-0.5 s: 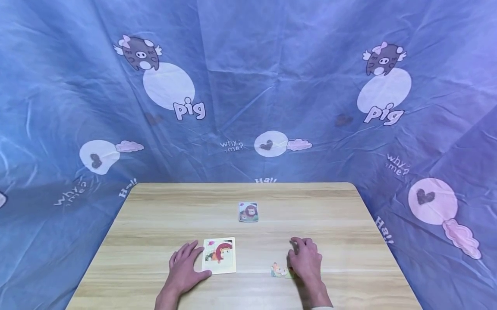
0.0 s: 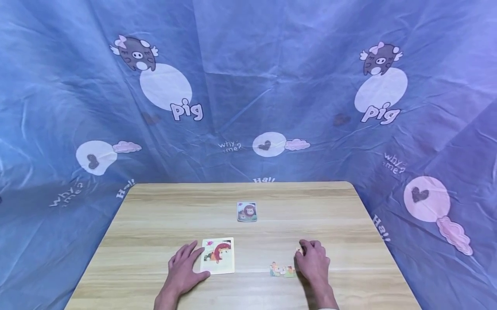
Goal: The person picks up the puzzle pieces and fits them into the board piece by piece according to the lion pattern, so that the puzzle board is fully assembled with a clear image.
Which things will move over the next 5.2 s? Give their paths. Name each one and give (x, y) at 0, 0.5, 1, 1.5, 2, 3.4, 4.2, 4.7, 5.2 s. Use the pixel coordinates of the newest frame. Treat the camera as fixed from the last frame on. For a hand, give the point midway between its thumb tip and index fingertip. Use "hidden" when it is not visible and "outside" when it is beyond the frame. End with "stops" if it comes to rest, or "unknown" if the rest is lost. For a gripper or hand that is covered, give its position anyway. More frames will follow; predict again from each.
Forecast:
lion face puzzle piece: (299, 251) (301, 250) (299, 250) (278, 246) (252, 249) (226, 253) (224, 254) (225, 252) (226, 256)
right hand: (304, 249) (308, 251) (305, 252) (286, 247) (260, 249) (234, 253) (229, 256) (230, 259) (238, 261)

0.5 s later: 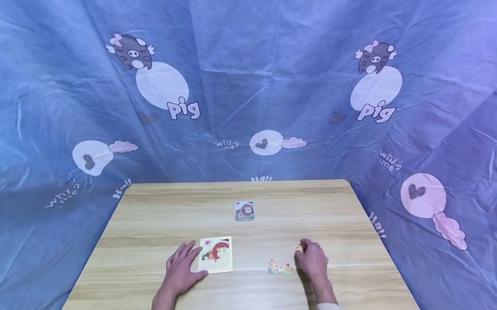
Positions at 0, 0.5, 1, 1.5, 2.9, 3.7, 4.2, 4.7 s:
lion face puzzle piece: (299, 248) (297, 248) (275, 244) (250, 248) (224, 252) (222, 252) (223, 251) (224, 255)
right hand: (306, 249) (303, 250) (283, 245) (258, 248) (232, 252) (227, 255) (228, 258) (236, 259)

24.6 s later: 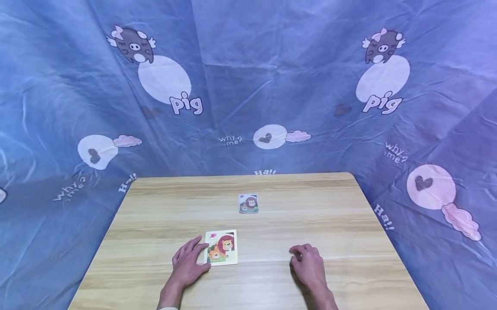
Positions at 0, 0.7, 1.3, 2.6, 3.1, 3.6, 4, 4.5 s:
green and red puzzle piece: hidden (316, 258) (318, 258) (297, 244) (277, 239) (260, 242) (244, 246) (232, 257)
right hand: (297, 257) (318, 261) (324, 265) (307, 246) (285, 239) (267, 241) (251, 246) (238, 254)

